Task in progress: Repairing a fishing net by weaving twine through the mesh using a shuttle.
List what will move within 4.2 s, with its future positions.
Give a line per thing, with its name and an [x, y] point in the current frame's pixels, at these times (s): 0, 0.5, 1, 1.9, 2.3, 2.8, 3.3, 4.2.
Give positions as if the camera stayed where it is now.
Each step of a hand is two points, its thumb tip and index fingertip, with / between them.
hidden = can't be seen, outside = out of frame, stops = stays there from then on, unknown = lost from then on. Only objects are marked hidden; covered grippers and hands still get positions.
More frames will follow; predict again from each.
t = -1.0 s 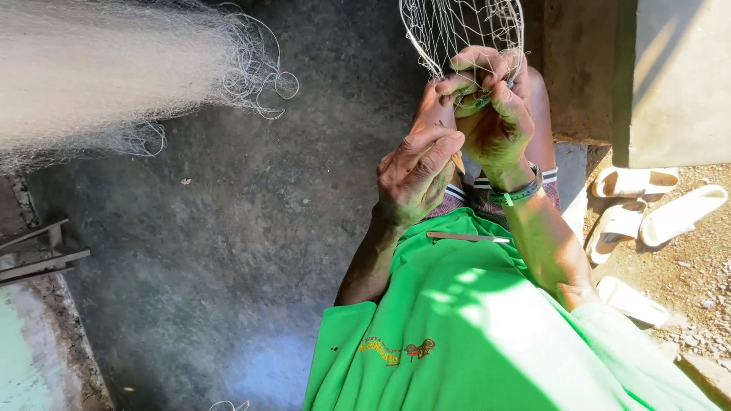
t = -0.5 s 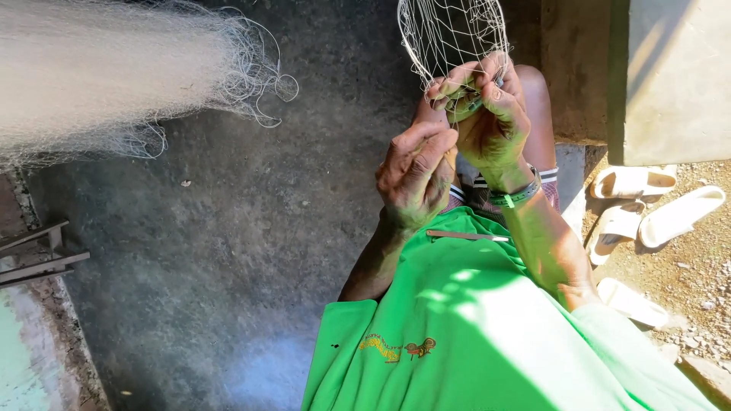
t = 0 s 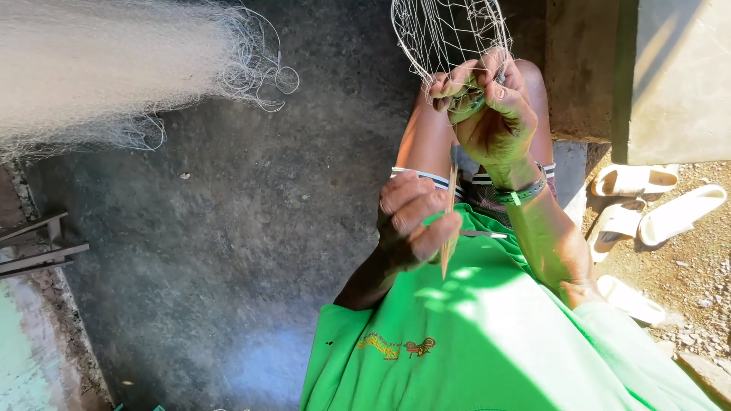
wooden netting shuttle: [449, 221] [433, 259] [420, 238] [425, 238] [433, 239] [448, 230] [428, 233] [382, 272]
white mesh fishing net: [451, 41] [459, 42] [459, 36] [462, 40] [461, 41] [467, 42] [462, 37] [475, 29]
left hand: [452, 218]/[454, 220] [444, 248]/[447, 238] [430, 234]/[436, 221] [437, 236]/[443, 222] [446, 237]/[452, 222] [461, 227]/[465, 215] [440, 237]/[446, 220] [410, 267]/[413, 250]
right hand: [488, 87]/[486, 85] [491, 90]/[493, 81] [474, 93]/[491, 77] [487, 102]/[494, 86] [492, 103]/[496, 85] [516, 91]/[497, 88] [471, 101]/[490, 88] [472, 81]/[501, 82]

